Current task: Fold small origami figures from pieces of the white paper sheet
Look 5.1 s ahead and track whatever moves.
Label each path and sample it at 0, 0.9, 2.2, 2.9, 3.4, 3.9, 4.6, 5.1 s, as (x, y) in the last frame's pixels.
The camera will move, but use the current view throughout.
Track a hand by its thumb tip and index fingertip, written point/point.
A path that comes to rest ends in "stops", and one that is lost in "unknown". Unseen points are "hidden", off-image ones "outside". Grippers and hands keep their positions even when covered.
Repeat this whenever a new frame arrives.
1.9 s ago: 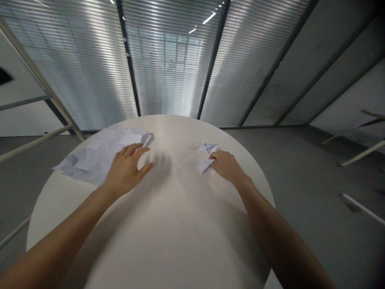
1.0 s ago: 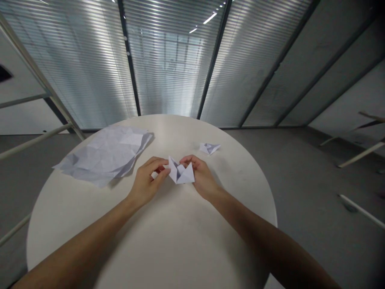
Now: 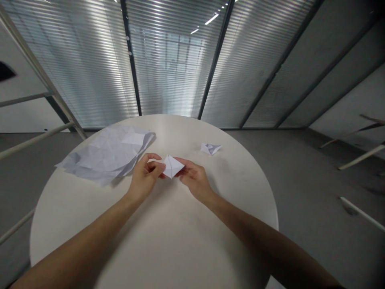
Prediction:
white origami paper boat: (172, 166) (179, 169) (172, 165) (174, 167) (172, 167) (180, 168) (172, 161) (169, 161)
left hand: (167, 166)/(163, 162) (167, 174)/(169, 173) (167, 170)/(171, 174) (170, 173)/(171, 168) (166, 165)/(166, 161) (177, 185)/(172, 156) (167, 173)/(165, 170) (164, 169)/(158, 156)
right hand: (177, 175)/(172, 160) (176, 173)/(177, 161) (182, 165)/(180, 167) (180, 169)/(181, 170) (182, 165)/(177, 162) (177, 170)/(177, 169) (184, 167)/(183, 160) (182, 170)/(183, 160)

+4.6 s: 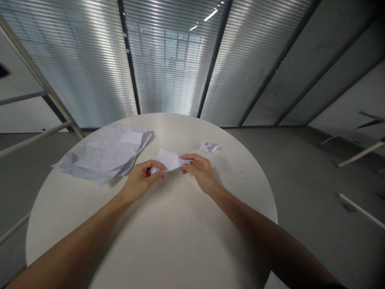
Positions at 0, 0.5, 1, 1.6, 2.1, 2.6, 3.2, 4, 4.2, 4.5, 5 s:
white origami paper boat: (169, 161) (166, 160) (168, 163) (169, 168) (170, 166) (172, 172) (177, 166) (167, 169) (171, 168) (173, 170) (175, 169)
left hand: (164, 172)/(162, 169) (161, 168)/(155, 155) (164, 174)/(163, 170) (163, 173)/(155, 161) (163, 171)/(163, 167) (164, 169)/(161, 173) (175, 186)/(164, 153) (148, 167)/(157, 158) (152, 176)/(161, 176) (158, 177)/(160, 176) (158, 175)/(157, 172)
right hand: (182, 166)/(181, 159) (179, 169)/(181, 159) (180, 170)/(177, 162) (180, 169)/(184, 160) (181, 167)/(181, 169) (188, 160)/(183, 165) (178, 168)/(176, 166) (188, 170)/(177, 170) (185, 177)/(176, 175) (186, 179)/(179, 169) (190, 168)/(191, 168)

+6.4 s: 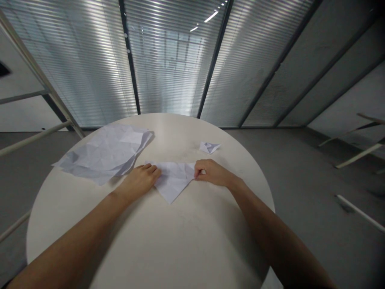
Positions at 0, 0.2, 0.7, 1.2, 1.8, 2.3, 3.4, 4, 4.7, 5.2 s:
white origami paper boat: (173, 178) (174, 182) (173, 181) (174, 170) (173, 175) (176, 165) (166, 148) (136, 140) (89, 144) (101, 152)
white origami paper boat: (210, 148) (210, 148) (210, 148) (210, 148) (210, 148) (210, 148) (210, 148) (210, 148) (207, 148) (200, 153)
left hand: (158, 176)/(157, 178) (155, 169)/(155, 168) (156, 175)/(162, 174) (158, 165)/(159, 160) (163, 177)/(161, 175) (148, 156)/(146, 161) (136, 149)/(132, 162) (105, 137)/(104, 136) (76, 144)/(64, 143) (84, 160)/(64, 153)
right hand: (197, 177)/(197, 178) (196, 167)/(197, 167) (189, 187)/(182, 175) (190, 157)/(190, 160) (184, 171)/(182, 168) (202, 148)/(197, 154) (200, 152)/(199, 147) (213, 144)/(212, 145) (214, 151)/(211, 147) (207, 152)/(203, 152)

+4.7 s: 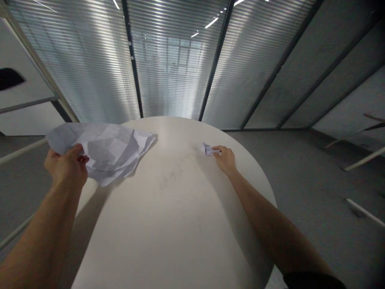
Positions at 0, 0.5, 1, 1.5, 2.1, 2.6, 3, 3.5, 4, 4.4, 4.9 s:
white origami paper boat: (98, 146) (108, 154) stops
white origami paper boat: (209, 149) (202, 154) (183, 171) (178, 175) (172, 162) (175, 167) (177, 165) (173, 159) (172, 166) (171, 164) (175, 167)
left hand: (86, 147)/(75, 146) (92, 161)/(74, 155) (167, 170)/(171, 166) (171, 173)/(173, 178) (166, 164)/(162, 160) (170, 176)/(171, 170) (165, 174)/(167, 171) (167, 169)/(164, 166) (165, 168)/(169, 174) (168, 172)/(162, 163) (169, 170)/(167, 172)
right hand: (216, 153)/(212, 149) (209, 154)/(205, 153) (189, 171)/(185, 167) (179, 173)/(179, 172) (179, 170)/(175, 162) (180, 173)/(171, 164) (178, 172)/(180, 160) (181, 167)/(182, 164) (181, 166)/(180, 167) (178, 170)/(178, 168) (181, 165)/(181, 166)

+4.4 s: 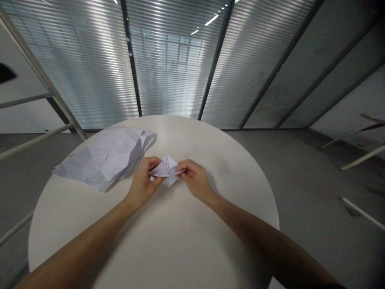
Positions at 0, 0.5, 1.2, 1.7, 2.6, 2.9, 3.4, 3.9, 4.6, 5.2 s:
white origami paper boat: (168, 170) (174, 173) (180, 178) (170, 169) (170, 167) (168, 171) (169, 171) (170, 171) (165, 171) (177, 170)
left hand: (166, 174)/(160, 165) (167, 173)/(165, 175) (178, 195)/(177, 166) (162, 177)/(166, 173) (158, 172)/(164, 179) (163, 176)/(156, 166) (161, 174)/(159, 160) (164, 176)/(165, 174) (154, 165)/(152, 174) (172, 181)/(165, 156)
right hand: (177, 173)/(177, 170) (179, 167)/(180, 169) (177, 174)/(179, 170) (182, 173)/(177, 166) (183, 168)/(181, 174) (178, 177)/(183, 164) (180, 171)/(183, 163) (179, 173)/(182, 164) (178, 183)/(170, 181) (173, 173)/(174, 168)

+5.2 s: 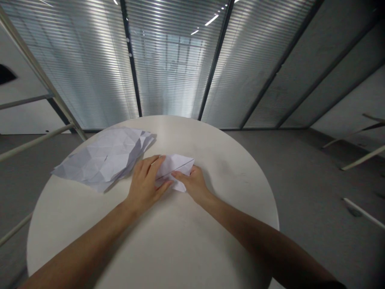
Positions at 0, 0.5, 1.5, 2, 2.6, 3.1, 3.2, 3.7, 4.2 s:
white origami paper boat: (176, 170) (170, 173) (165, 177) (168, 178) (171, 179) (172, 172) (173, 174) (174, 187) (175, 184)
left hand: (171, 182)/(164, 157) (154, 174)/(156, 170) (147, 171)/(149, 172) (149, 180)/(166, 174) (166, 190)/(162, 178) (160, 181)/(156, 183) (157, 174)/(151, 174) (156, 174)/(161, 170) (160, 182)/(165, 175)
right hand: (172, 173)/(173, 169) (181, 171)/(180, 168) (179, 182)/(176, 183) (184, 186)/(177, 186) (178, 187)/(178, 179) (187, 177)/(187, 176) (189, 168)/(193, 169) (186, 169)/(185, 162) (187, 180)/(180, 170)

